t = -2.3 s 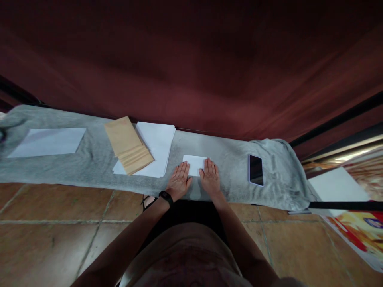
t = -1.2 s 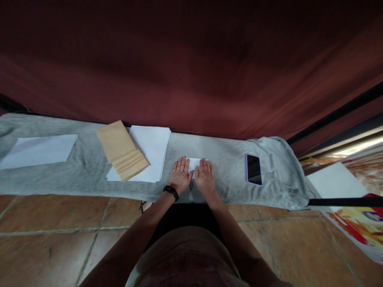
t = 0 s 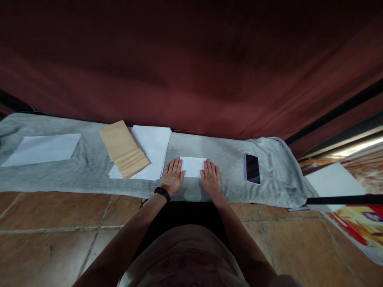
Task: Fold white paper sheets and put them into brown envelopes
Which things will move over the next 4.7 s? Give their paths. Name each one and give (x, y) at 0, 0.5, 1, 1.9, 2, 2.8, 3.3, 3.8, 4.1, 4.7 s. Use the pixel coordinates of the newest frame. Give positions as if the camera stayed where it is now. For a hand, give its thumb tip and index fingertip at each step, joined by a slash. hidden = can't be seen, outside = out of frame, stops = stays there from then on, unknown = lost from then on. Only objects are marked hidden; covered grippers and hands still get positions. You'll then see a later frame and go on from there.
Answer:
left hand: (183, 172)/(181, 161) (197, 181)/(198, 169) (193, 184)/(194, 172) (194, 181)/(194, 169) (197, 179)/(197, 168) (193, 171)/(195, 160) (191, 169)/(188, 158) (185, 171)/(181, 159) (181, 172)/(179, 161) (193, 187)/(193, 174)
right hand: (202, 172)/(205, 162) (203, 173)/(206, 162) (194, 180)/(194, 169) (200, 183)/(204, 171) (200, 183)/(203, 172) (196, 171)/(196, 163) (199, 170)/(202, 160) (201, 170)/(205, 160) (203, 171)/(206, 161) (204, 171)/(208, 161)

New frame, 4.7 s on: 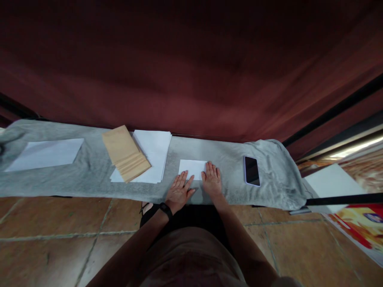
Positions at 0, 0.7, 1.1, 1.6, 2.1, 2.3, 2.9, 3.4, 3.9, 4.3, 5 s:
left hand: (193, 190)/(193, 177) (192, 191)/(190, 177) (189, 193)/(183, 177) (194, 189)/(192, 176) (195, 175)/(194, 164) (191, 173)/(188, 162) (190, 173)/(187, 162) (190, 177)/(188, 165) (188, 179)/(187, 167) (188, 179)/(187, 167) (177, 180)/(185, 174)
right hand: (204, 173)/(207, 163) (197, 186)/(200, 174) (200, 187)/(204, 175) (201, 187)/(205, 175) (201, 187)/(205, 175) (201, 186)/(204, 174) (195, 175)/(197, 165) (200, 173)/(205, 163) (204, 174)/(208, 164) (195, 181)/(198, 170) (200, 181)/(203, 170)

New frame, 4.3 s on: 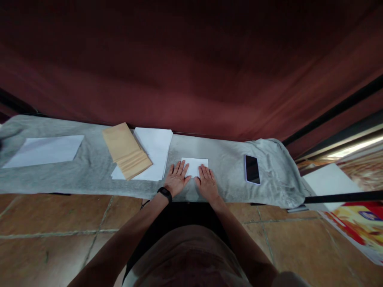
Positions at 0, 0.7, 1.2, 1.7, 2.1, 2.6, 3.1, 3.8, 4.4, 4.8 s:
left hand: (189, 177)/(188, 165) (178, 178)/(186, 172) (182, 162)/(181, 162) (183, 169)/(181, 159) (183, 169)/(187, 163) (197, 173)/(195, 163) (195, 173)/(191, 162) (193, 173)/(190, 162) (186, 173)/(184, 162) (198, 173)/(198, 163)
right hand: (196, 178)/(199, 168) (201, 178)/(204, 168) (208, 166)/(204, 167) (207, 165)/(207, 161) (198, 170)/(198, 162) (195, 176)/(195, 165) (202, 173)/(204, 163) (200, 174)/(201, 164) (202, 174)/(205, 164) (202, 174)/(205, 165)

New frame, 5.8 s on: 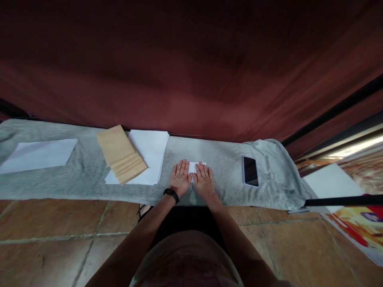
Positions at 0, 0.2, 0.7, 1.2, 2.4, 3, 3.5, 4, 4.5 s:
left hand: (191, 174)/(188, 163) (190, 174)/(186, 163) (188, 177)/(185, 165) (188, 183)/(189, 171) (190, 180)/(189, 166) (190, 183)/(193, 172) (191, 181)/(192, 169) (188, 179)/(184, 166) (184, 179)/(180, 167)
right hand: (195, 175)/(196, 166) (197, 175)/(199, 165) (200, 176)/(203, 166) (187, 174)/(187, 165) (200, 165)/(197, 164) (200, 180)/(195, 178) (194, 177)/(191, 169) (196, 176)/(199, 166) (201, 177)/(203, 167)

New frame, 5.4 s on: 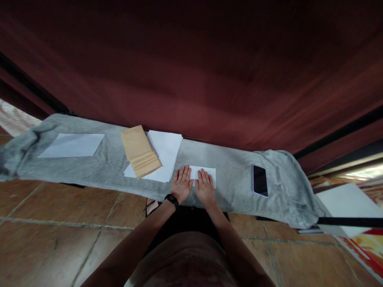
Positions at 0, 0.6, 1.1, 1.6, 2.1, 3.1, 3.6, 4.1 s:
brown envelope: (136, 143) (136, 143) (136, 143) (136, 143) (136, 143) (136, 143) (135, 143) (121, 147)
left hand: (191, 181)/(191, 169) (200, 197)/(197, 182) (194, 195)/(191, 181) (196, 188)/(199, 177) (195, 182)/(195, 172) (195, 186)/(197, 175) (139, 152)/(127, 153) (122, 163)/(116, 166)
right hand: (197, 181)/(198, 172) (201, 192)/(202, 180) (208, 192)/(212, 181) (198, 181)/(197, 173) (203, 179)/(205, 170) (209, 181)/(212, 171) (203, 185)/(203, 176) (204, 185)/(204, 176)

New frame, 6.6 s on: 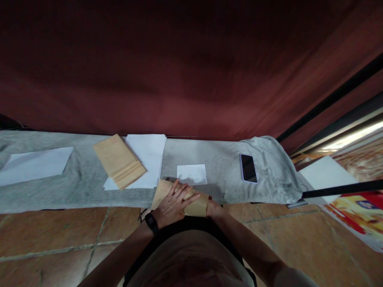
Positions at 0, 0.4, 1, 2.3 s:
brown envelope: (181, 199) (172, 191) (157, 191) (168, 188)
left hand: (184, 212)/(199, 195) (174, 199)/(181, 179) (164, 197)/(162, 174) (173, 198)/(172, 172)

